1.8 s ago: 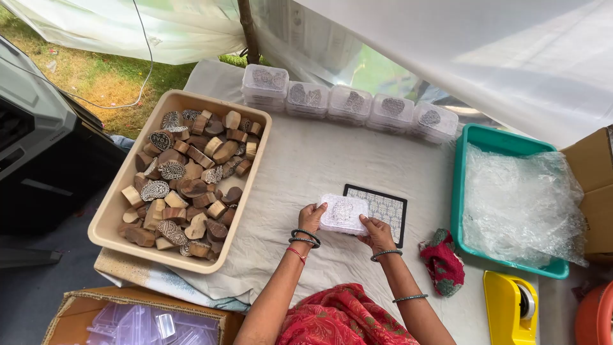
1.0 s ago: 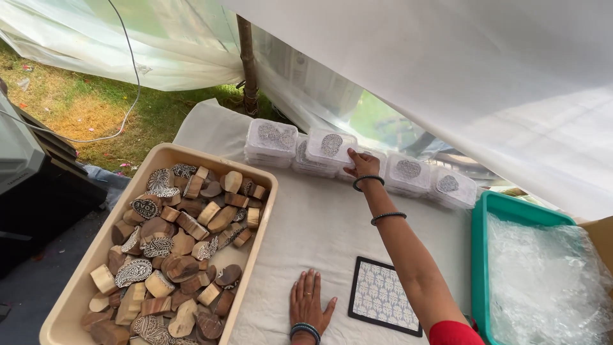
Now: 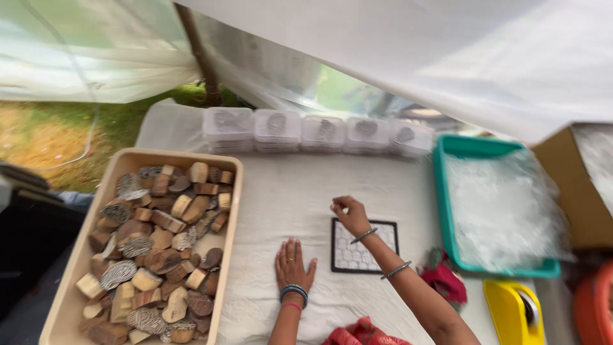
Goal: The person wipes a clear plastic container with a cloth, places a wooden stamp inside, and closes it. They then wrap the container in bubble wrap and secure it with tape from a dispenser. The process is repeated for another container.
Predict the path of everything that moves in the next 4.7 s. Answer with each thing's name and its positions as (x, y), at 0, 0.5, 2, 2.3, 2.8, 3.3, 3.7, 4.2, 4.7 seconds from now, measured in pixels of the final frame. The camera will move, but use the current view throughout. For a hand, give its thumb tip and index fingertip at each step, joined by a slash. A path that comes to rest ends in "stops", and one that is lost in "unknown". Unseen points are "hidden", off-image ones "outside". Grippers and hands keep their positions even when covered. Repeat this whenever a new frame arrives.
clear hinged plastic container: hidden hidden hidden outside (355, 276) (364, 290) (347, 271) (354, 262) (366, 273)
red patterned cloth: (443, 280) (443, 280) (432, 262) (431, 266) (410, 279) (374, 298) (381, 296) (434, 286) (390, 287)
left hand: (314, 258)/(295, 239) (310, 289)/(297, 268) outside outside (357, 295)/(347, 260) (348, 300)/(348, 266) (284, 272)/(310, 254) (339, 256)/(345, 244) (349, 269)/(365, 259)
right hand: (332, 205)/(333, 200) (433, 310)/(431, 307) (428, 274)/(434, 270) (426, 277)/(432, 268) (415, 273)/(414, 264) (385, 293)/(367, 273) (385, 278)/(377, 266) (427, 281)/(424, 268) (381, 291)/(382, 288)

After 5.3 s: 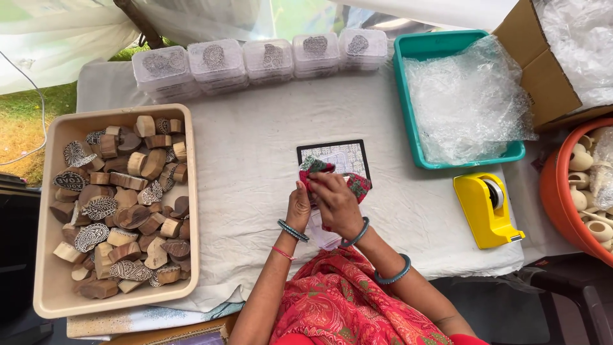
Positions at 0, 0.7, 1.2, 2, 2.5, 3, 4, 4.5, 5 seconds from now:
clear hinged plastic container: (323, 206) (320, 197) (317, 190) (317, 171) (311, 170) (324, 170) (278, 173) (302, 173) (334, 191)
red patterned cloth: (331, 180) (336, 168) (337, 163) (341, 191) (325, 207) (318, 217) (344, 195) (334, 176) (330, 217)
left hand: (298, 183)/(315, 196) (300, 175)/(320, 174) (304, 171)/(317, 167) (296, 169)/(316, 162) (292, 173)/(308, 165) (296, 177)/(308, 164) (248, 181)/(262, 171) (276, 180)/(289, 179) (303, 174)/(306, 160)
right hand: (314, 193)/(311, 180) (337, 176)/(340, 163) (337, 173)/(336, 160) (331, 185)/(333, 178) (326, 197)/(328, 188) (317, 204)/(312, 197) (363, 195)/(359, 186) (343, 176)/(344, 160) (332, 184)/(320, 177)

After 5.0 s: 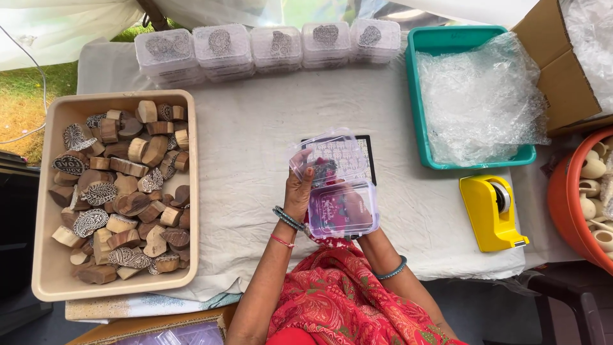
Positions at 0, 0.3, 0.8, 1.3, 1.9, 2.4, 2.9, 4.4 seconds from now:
clear hinged plastic container: (339, 187) (334, 165) (323, 153) (323, 180) (327, 191) (312, 200) (309, 202) (339, 197)
red patterned cloth: (333, 213) (329, 239) (343, 181) (393, 163) (359, 153) (322, 187) (313, 190) (383, 170)
left hand: (309, 169)/(312, 155) (310, 163)/(313, 150) (305, 160)/(303, 147) (308, 172)/(312, 168) (315, 188)/(318, 177) (314, 186)/(307, 157) (307, 184)/(290, 155) (321, 185)/(325, 184)
right hand: (338, 180)/(326, 172) (329, 189)/(317, 193) (324, 195)/(323, 192) (413, 146)/(417, 132) (366, 165)/(368, 151) (314, 212)/(315, 191) (308, 215)/(307, 196) (401, 151)/(397, 141)

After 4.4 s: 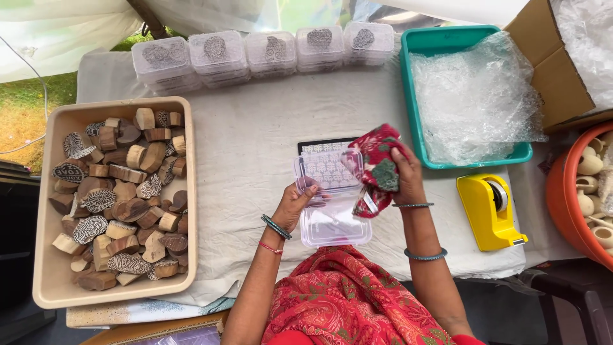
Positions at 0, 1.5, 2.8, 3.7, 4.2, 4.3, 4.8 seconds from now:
clear hinged plastic container: (332, 198) (311, 158) (324, 153) (330, 145) (326, 155) (330, 146) (330, 146)
red patterned cloth: (374, 170) (347, 181) (403, 189) (392, 196) (397, 189) (397, 190) (392, 182)
left hand: (313, 187)/(318, 186) (312, 175)/(305, 167) (309, 146)/(310, 142) (323, 177)/(321, 165) (310, 193)/(307, 176) (302, 196)/(297, 180) (151, 191)/(138, 185)
right hand: (391, 150)/(387, 139) (345, 199)/(348, 187) (418, 191)/(414, 180) (408, 194)/(405, 188) (416, 184)/(416, 175) (405, 184)/(410, 171) (391, 185)/(398, 169)

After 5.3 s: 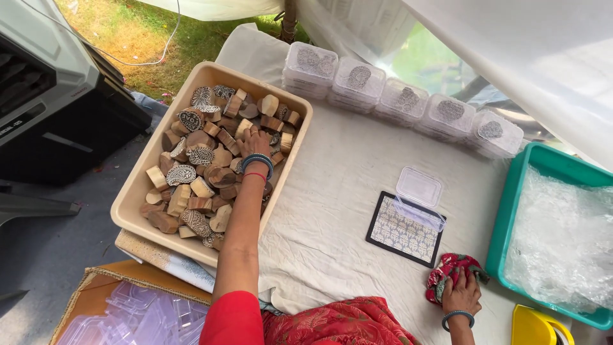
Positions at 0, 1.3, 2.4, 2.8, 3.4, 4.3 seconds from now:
red patterned cloth: (454, 275) (358, 266) (384, 242) (381, 261) (367, 275) (481, 278)
oblong carved wooden stamp: hidden (351, 242) (363, 261) (364, 237) (359, 239) (432, 241)
left hand: (261, 142)/(259, 135) (337, 247)/(345, 251) (353, 240)/(371, 250) (355, 237)/(353, 231) (352, 241)/(349, 238) (404, 229)/(399, 208)
right hand: (448, 277)/(462, 267) (355, 288)/(363, 273) (387, 257)/(389, 250) (377, 278)/(387, 269) (377, 289)/(379, 279) (430, 256)/(442, 237)

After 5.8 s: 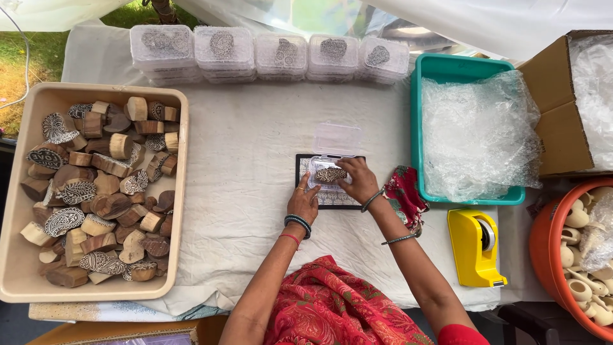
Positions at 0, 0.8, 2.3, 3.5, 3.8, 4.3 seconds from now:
red patterned cloth: (405, 196) (405, 196) (405, 196) (405, 196) (403, 186) (359, 152)
left hand: (315, 198)/(321, 186) (313, 200)/(320, 186) (321, 189)/(320, 166) (320, 201)/(318, 175) stops
right hand: (339, 182)/(336, 163) (349, 159)/(360, 142) (345, 194)/(354, 157) (360, 195)/(376, 173) (397, 213)/(398, 195) (350, 169)/(342, 156)

